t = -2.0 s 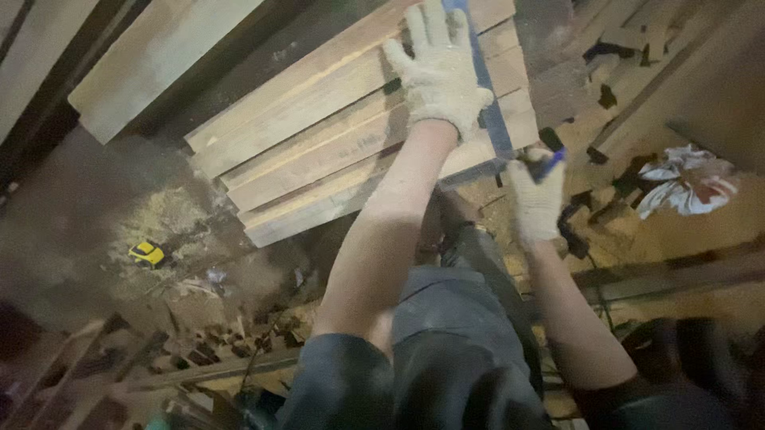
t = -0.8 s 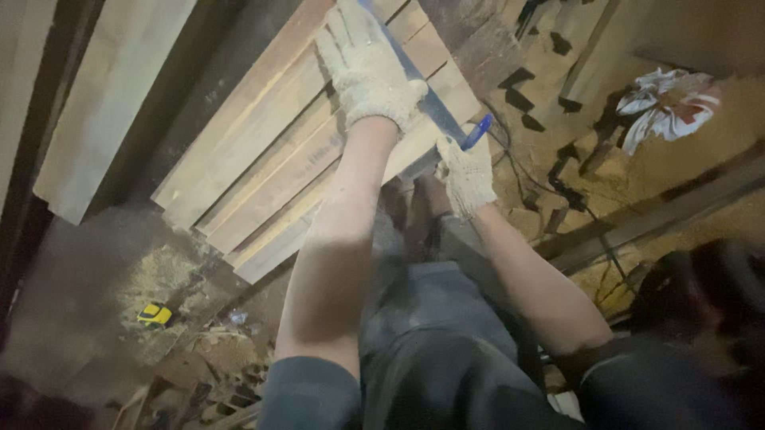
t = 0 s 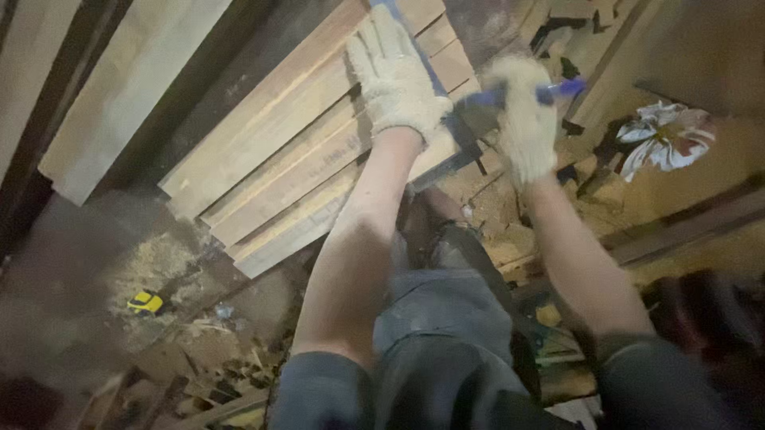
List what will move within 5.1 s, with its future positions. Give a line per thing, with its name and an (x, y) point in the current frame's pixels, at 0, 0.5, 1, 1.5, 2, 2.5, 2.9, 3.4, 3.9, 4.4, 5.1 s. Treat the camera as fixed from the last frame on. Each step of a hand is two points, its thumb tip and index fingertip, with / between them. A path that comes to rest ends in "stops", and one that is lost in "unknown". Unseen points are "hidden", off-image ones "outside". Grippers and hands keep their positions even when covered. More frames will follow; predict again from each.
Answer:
metal try square: (428, 74) (415, 56) (422, 62) (435, 76) (436, 90) (401, 100) (409, 101) (406, 102) (407, 103) (411, 103) (406, 98)
blue pen: (538, 92) (432, 20) (468, 82) (541, 130) (492, 153) (464, 163) (470, 159) (469, 161) stops
left hand: (450, 98)/(391, 22) (415, 72)/(394, 31) (415, 70)/(387, 18) (452, 95)/(390, 19) (449, 100)/(393, 18) (418, 191)/(430, 154) (420, 188)/(432, 152) (420, 188)/(432, 153) (420, 189)/(433, 152) (420, 136)/(370, 64) (427, 136)/(369, 57)
right hand: (514, 73)/(498, 77) (408, 15)/(407, 6) (445, 77)/(443, 67) (507, 115)/(502, 112) (456, 154)/(474, 148) (434, 167)/(443, 166) (439, 166)/(448, 163) (439, 167)/(446, 165) (432, 169)/(447, 145) (429, 165)/(435, 151) (429, 168)/(445, 158)

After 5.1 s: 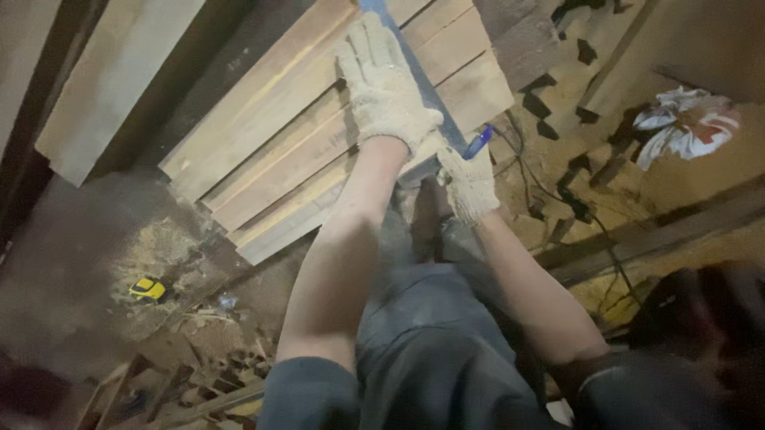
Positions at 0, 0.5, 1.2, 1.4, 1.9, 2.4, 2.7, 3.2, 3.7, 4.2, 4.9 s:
metal try square: (417, 74) (410, 58) (410, 51) (415, 54) (414, 60) (424, 68) (413, 61) (308, 132) (289, 201) (266, 167) (267, 170)
blue pen: (477, 143) (537, 109) (451, 51) (451, 62) (483, 118) (515, 148) (484, 141) (428, 207) (245, 172) (193, 108) (191, 122)
left hand: (440, 114)/(380, 26) (435, 108)/(379, 27) (408, 77)/(386, 30) (409, 75)/(388, 25) (427, 90)/(383, 21) (442, 112)/(381, 21) (440, 119)/(379, 38) (391, 263)/(362, 215) (334, 250)/(336, 231) (306, 222)/(333, 214) (306, 211)/(332, 204)
right hand: (441, 152)/(457, 142) (510, 94)/(500, 96) (425, 42)/(424, 40) (428, 59)/(425, 51) (459, 114)/(459, 101) (498, 150)/(502, 140) (455, 150)/(464, 142) (397, 221)/(407, 214) (247, 195)/(249, 173) (227, 129)/(206, 112) (220, 140)/(202, 127)

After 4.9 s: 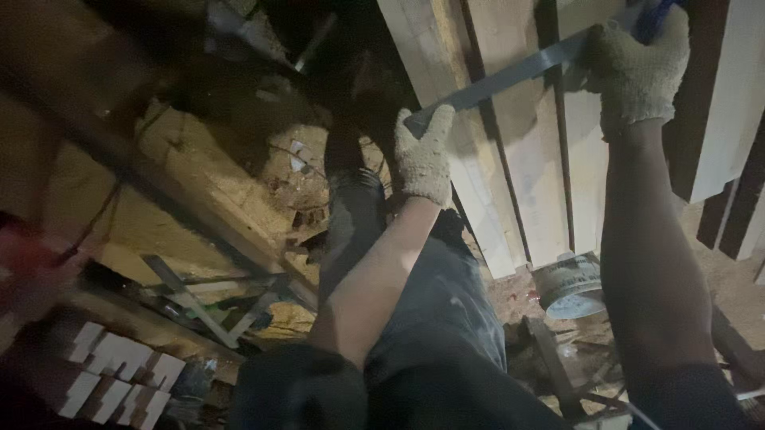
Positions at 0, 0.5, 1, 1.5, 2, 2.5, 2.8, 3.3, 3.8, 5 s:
metal try square: (520, 72) (513, 74) (523, 68) (510, 71) (515, 74) (526, 67) (522, 66) (538, 63) (527, 61) (504, 38)
blue pen: (651, 20) (645, 29) (675, 64) (544, 65) (615, 42) (645, 25) (635, 20) (718, 7) (732, 9) (577, 14)
left hand: (447, 110)/(413, 107) (448, 110)/(409, 107) (449, 108)/(412, 109) (446, 110)/(405, 108) (446, 109)/(406, 109) (447, 108)/(408, 110) (443, 109)/(419, 108) (445, 109)/(422, 112) (445, 102)/(412, 100) (436, 81)/(402, 78)
right hand: (599, 37)/(628, 13) (595, 25)/(621, 14) (640, 54)/(642, 34) (502, 86)/(499, 65) (568, 72)/(561, 55) (582, 64)/(581, 37) (575, 51)/(575, 36) (687, 6)/outside (655, 5)/outside (521, 48)/(531, 30)

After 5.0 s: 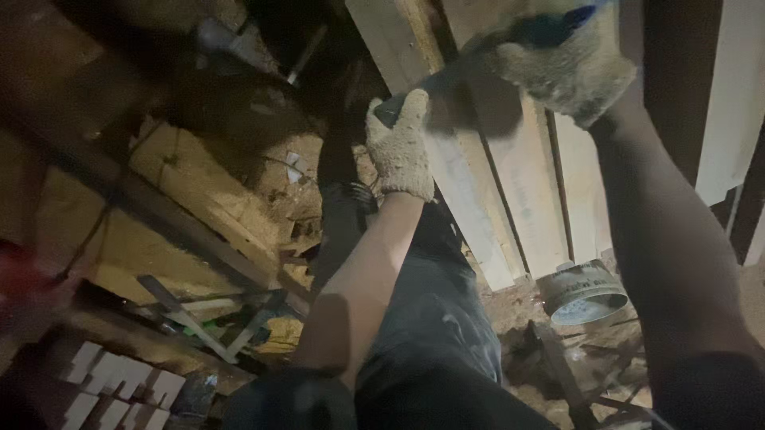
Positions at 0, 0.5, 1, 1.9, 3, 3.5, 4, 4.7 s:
metal try square: (488, 50) (530, 35) (556, 26) (493, 2) outside outside outside outside
blue pen: (559, 24) outside hidden hidden (515, 7) outside (585, 44) (578, 138)
left hand: (419, 96)/(387, 92) (424, 96)/(377, 101) (411, 100)/(378, 98) (408, 72)/(372, 74) (406, 66)/(367, 70) (403, 74)/(367, 74) (397, 74)/(364, 71) (368, 128)/(367, 111)
right hand: (504, 60)/(514, 41) (545, 26)/(548, 19) (598, 4)/outside (602, 3)/outside (473, 37)/(478, 11) (536, 7)/outside outside (521, 157)/(517, 157)

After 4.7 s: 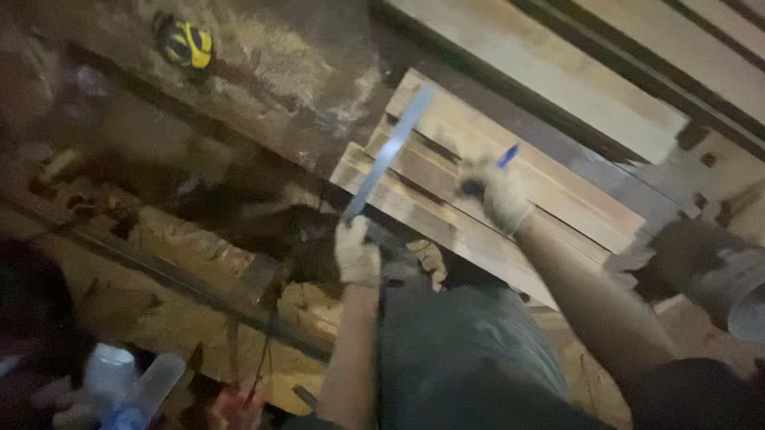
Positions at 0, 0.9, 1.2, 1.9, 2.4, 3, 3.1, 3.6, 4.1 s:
metal try square: (390, 150) (241, 17) (235, 23) (332, 18) stops
blue pen: (504, 159) (330, 82) stops
short rebated wooden beam with reddish edge: (520, 161) (520, 161) (520, 161) (520, 166) (512, 171) (537, 86) (533, 69) (530, 61) (513, 51)
left hand: (359, 218)/(360, 210) (257, 117)/(255, 116) (202, 124)/(220, 115) (401, 127)/(443, 76) (398, 106)/(431, 78) outside outside outside (404, 59)/outside
right hand: (459, 190)/(461, 191) (384, 147)/(403, 137) (410, 241)/(427, 235) (539, 225)/(558, 211) (566, 218)/(586, 160) (596, 127)/(619, 58) (595, 104)/(618, 40) (579, 95)/(634, 42) (506, 226)/(522, 174)

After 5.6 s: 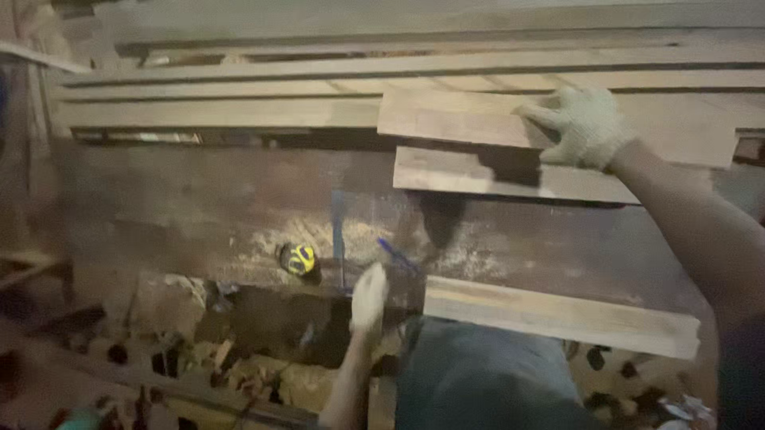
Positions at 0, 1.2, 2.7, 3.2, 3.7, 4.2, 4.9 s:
short rebated wooden beam with dark stamp: (556, 123) (502, 90) stops
short pinkish rebated wooden beam: hidden outside (736, 293) outside outside outside (613, 312)
left hand: (378, 268)/(385, 274) (434, 271)/(432, 268) (747, 299)/(745, 291) (759, 299)/(761, 292) (764, 319)/outside (762, 391)/(743, 371) (522, 284)/(527, 275)
right hand: (541, 155)/(517, 110) (574, 384)/(568, 382) (626, 282)/(644, 304) (686, 297)/(688, 297) outside outside (614, 338)/(617, 296)

